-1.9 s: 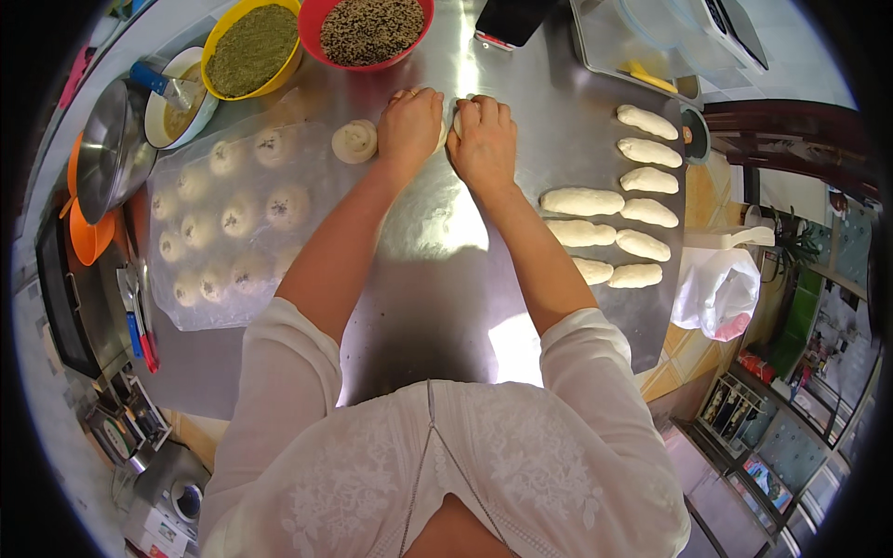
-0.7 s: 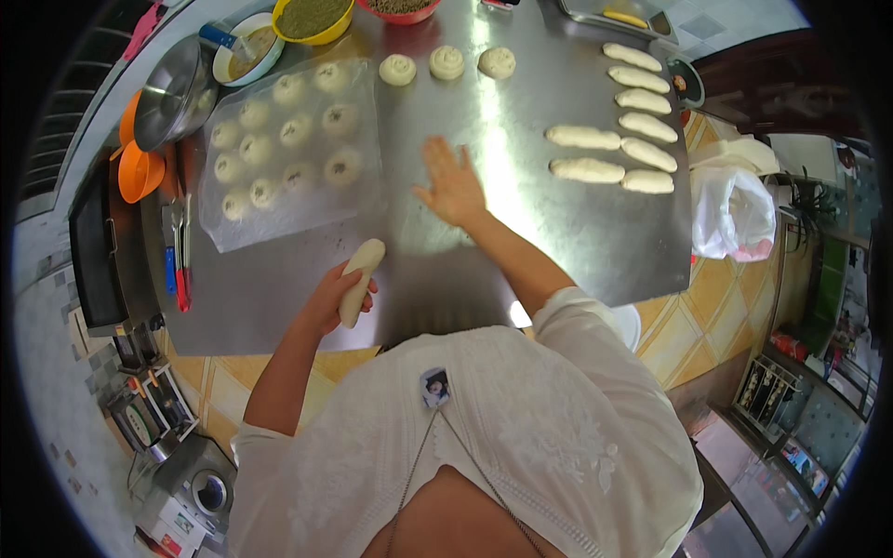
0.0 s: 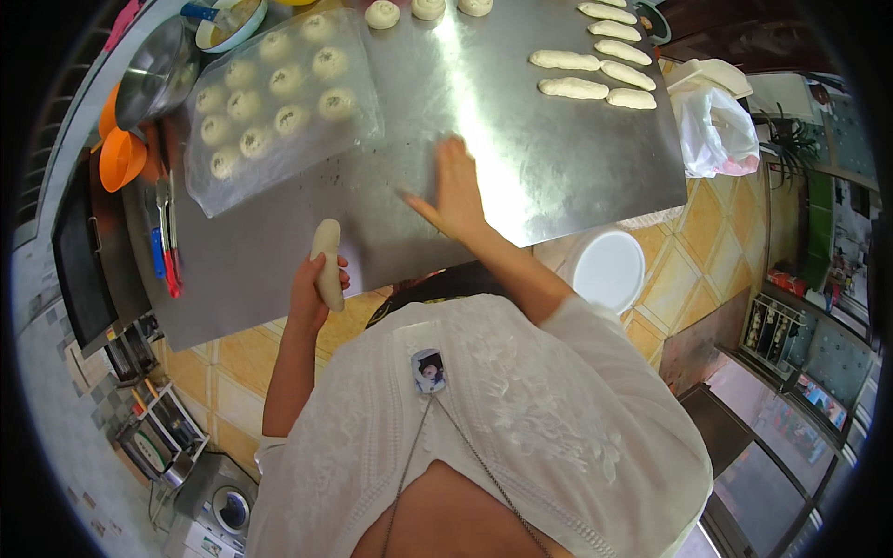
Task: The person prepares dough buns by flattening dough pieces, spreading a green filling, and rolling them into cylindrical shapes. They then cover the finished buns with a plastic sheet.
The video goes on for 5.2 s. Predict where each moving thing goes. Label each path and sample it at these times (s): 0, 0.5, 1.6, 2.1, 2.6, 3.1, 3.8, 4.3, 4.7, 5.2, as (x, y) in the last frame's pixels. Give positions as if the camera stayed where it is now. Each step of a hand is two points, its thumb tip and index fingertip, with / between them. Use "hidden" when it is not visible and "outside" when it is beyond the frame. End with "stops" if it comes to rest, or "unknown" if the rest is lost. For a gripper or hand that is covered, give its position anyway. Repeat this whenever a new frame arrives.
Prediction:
dough piece: (328, 262) (329, 245) (466, 153) (460, 147) (460, 160) (495, 146) (498, 148) (472, 136) (465, 132) (485, 150)
left hand: (322, 255)/(333, 248) (327, 237)/(337, 233) (469, 148)/(460, 155) (451, 168)/(438, 172) (455, 176)/(443, 176) (468, 172)/(460, 173) (469, 170)/(459, 173) (455, 170)/(448, 167) (444, 169)/(440, 168) (458, 175)/(454, 175)
right hand: (412, 196)/(444, 146) (471, 164)/(505, 126) (436, 98)/(448, 66) (412, 127)/(421, 86) (423, 109)/(437, 71) (321, 4)/outside (263, 6)/(248, 3) (481, 120)/(472, 101) (462, 172)/(453, 141) outside

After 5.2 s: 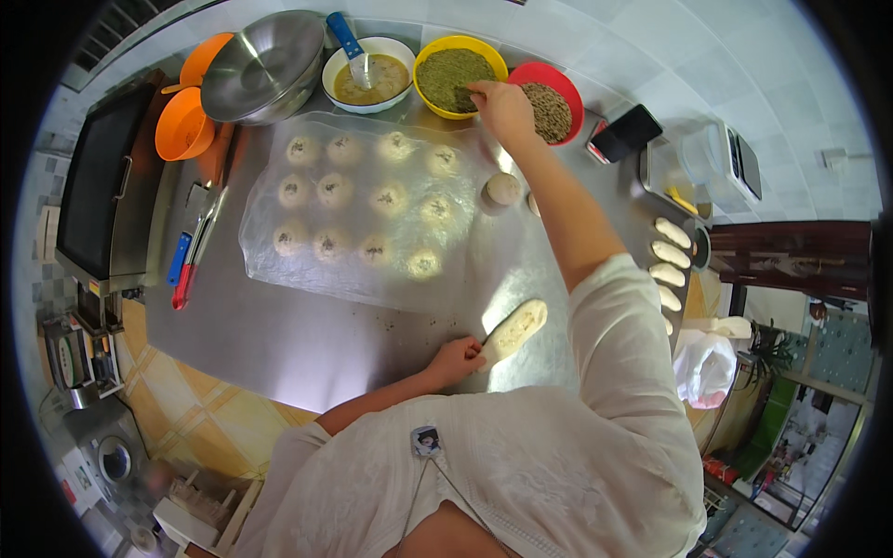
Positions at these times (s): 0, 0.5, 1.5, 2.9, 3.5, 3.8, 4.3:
dough piece: (511, 333) (513, 337) (503, 323) (501, 329) (493, 333) (494, 329) (484, 338)
left hand: (484, 360)/(479, 354) (486, 363)/(481, 358) (462, 350)/(463, 338) (460, 356)/(465, 348) (465, 355)/(465, 352) (464, 354)/(462, 348) (454, 360)/(451, 355)
right hand: (479, 101)/(472, 92) (470, 73)/(470, 73) (478, 368)/(486, 347) (548, 300)/(548, 290) (513, 328)/(525, 306) (520, 302)/(519, 297) (512, 320)/(502, 305)

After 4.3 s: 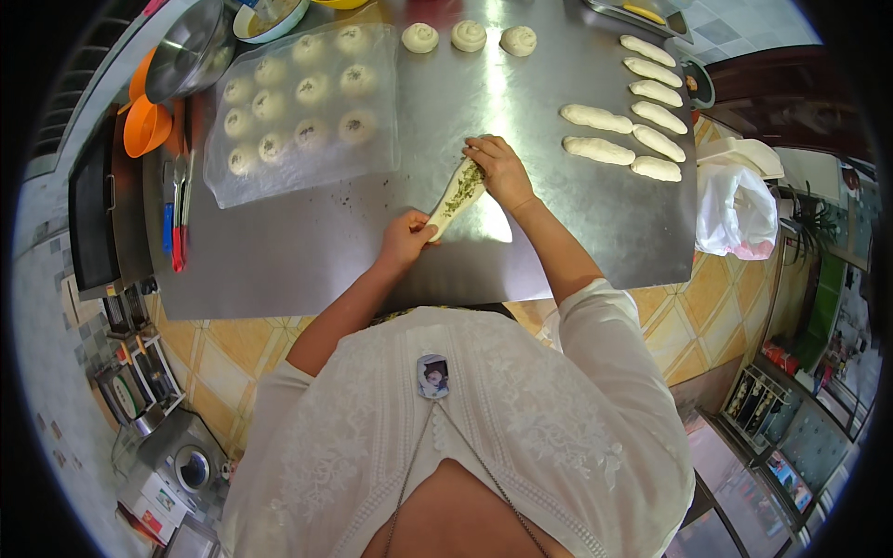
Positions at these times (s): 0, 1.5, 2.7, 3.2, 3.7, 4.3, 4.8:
dough piece: (459, 194) (468, 184) (477, 179) (468, 174) (554, 38) stops
dough piece: (597, 119) (597, 119) (597, 119) (597, 119) (597, 119) (597, 119) (433, 204)
left hand: (434, 227)/(433, 224) (454, 200)/(455, 197) (460, 171)/(463, 173) (469, 169)/(476, 169) (529, 22)/(525, 26) (530, 30)/(526, 27) (451, 204)/(450, 200)
right hand: (483, 167)/(464, 152) (480, 181)/(480, 152) (477, 186)/(470, 156) (469, 186)/(481, 146) (549, 45)/(556, 26) (608, 118)/(606, 88) (521, 121)/(531, 90)

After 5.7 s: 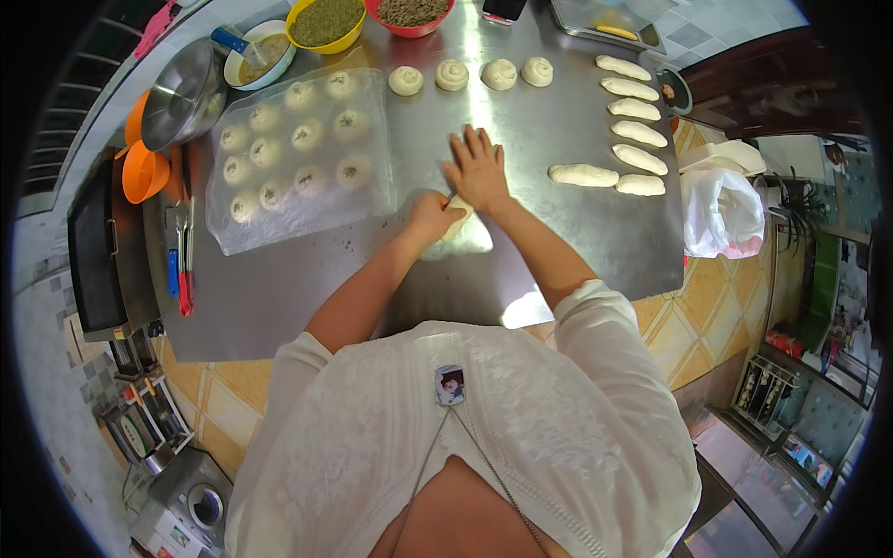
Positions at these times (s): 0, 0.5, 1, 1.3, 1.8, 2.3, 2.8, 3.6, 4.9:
dough piece: (459, 208) (453, 216) (471, 200) (485, 198) (493, 211) (490, 211) (479, 205) (482, 207) (471, 214)
left hand: (463, 214)/(452, 214) (455, 230)/(448, 235) (453, 235)/(446, 233) (458, 234)/(450, 234) (453, 241)/(452, 242) (452, 241)/(451, 242) (449, 239)/(446, 238) (453, 238)/(446, 239) (441, 252)/(442, 246)
right hand: (448, 166)/(459, 137) (428, 178)/(442, 142) (423, 203)/(430, 162) (422, 195)/(425, 151) (300, 76)/(273, 61) (286, 57)/(272, 51) (289, 66)/(276, 43) (338, 60)/(323, 48) (368, 34)/(362, 31)

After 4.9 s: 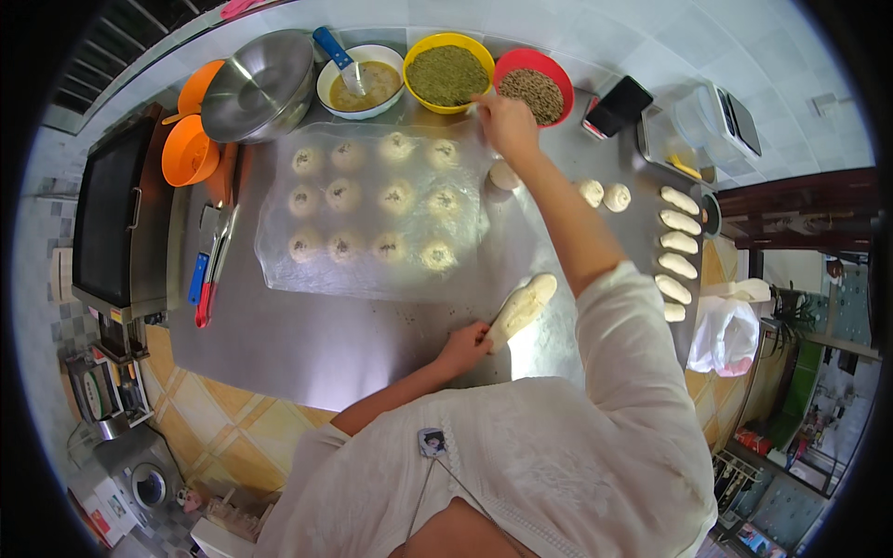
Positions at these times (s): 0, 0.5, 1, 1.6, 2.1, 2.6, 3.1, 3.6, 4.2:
left hand: (491, 342)/(491, 335) (494, 342)/(492, 340) (492, 335)/(489, 330) (477, 331)/(479, 322) stops
right hand: (491, 113)/(484, 105) (454, 79)/(454, 77) (541, 230)/(538, 224) (497, 338)/(504, 316) (501, 338)/(506, 317) (534, 294)/(535, 275) (545, 293)/(547, 268) (533, 290)/(535, 275) (537, 289)/(532, 279)

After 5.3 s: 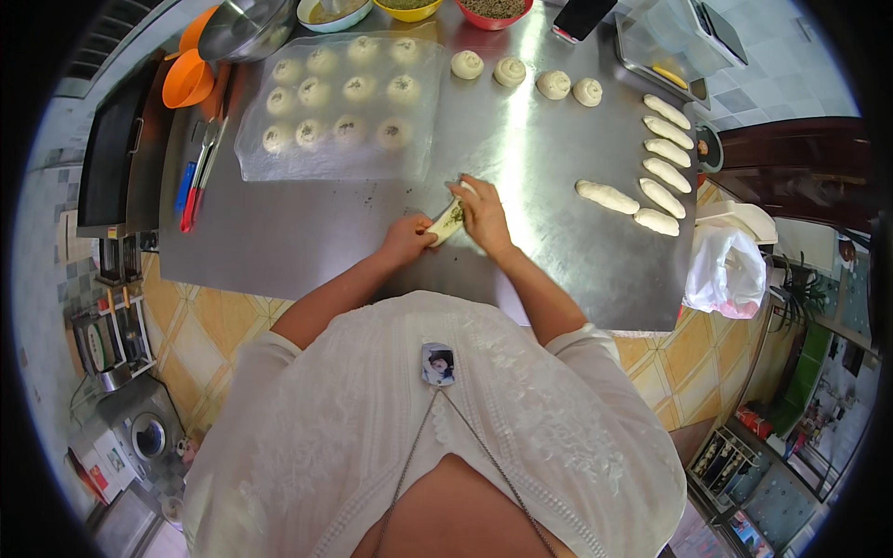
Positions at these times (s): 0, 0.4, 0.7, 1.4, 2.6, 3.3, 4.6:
dough piece: (448, 219) (451, 212) (468, 196) (456, 201) (467, 199) (465, 177) (456, 105)
dough piece: (607, 197) (607, 197) (607, 197) (607, 197) (607, 197) (607, 197) (551, 185)
left hand: (435, 237)/(433, 233) (433, 233)/(431, 231) (442, 223)/(441, 220) (448, 213)/(448, 212) (458, 194)/(456, 196) (459, 176)/(466, 173) (519, 192)/(528, 157)
right hand: (471, 198)/(463, 181) (463, 203)/(468, 175) (490, 183)/(486, 160) (459, 207)/(467, 175) (468, 209)/(456, 174) (466, 182)/(472, 151) (550, 180)/(572, 172)

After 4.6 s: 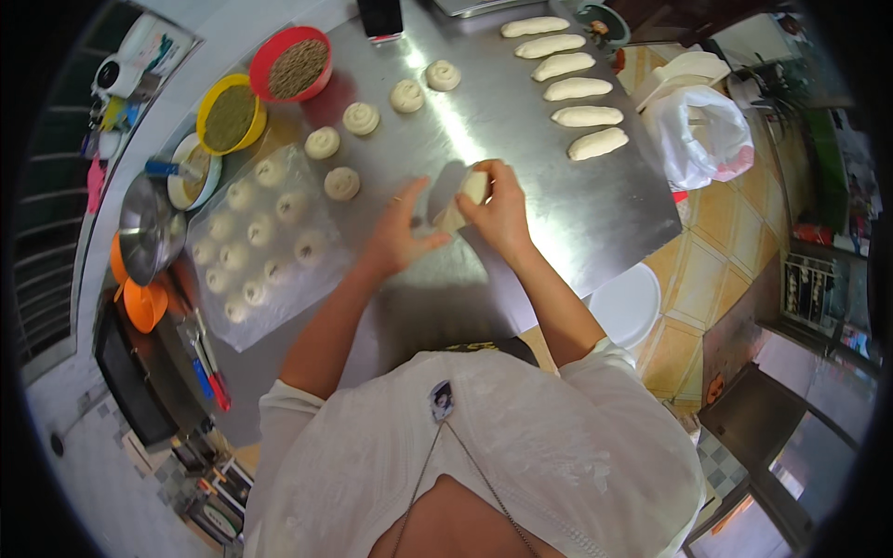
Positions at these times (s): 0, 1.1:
dough piece: (466, 198) (340, 349)
left hand: (441, 227)/(428, 187) (331, 346)/(344, 336)
right hand: (462, 194)/(478, 169) (428, 295)/(443, 251)

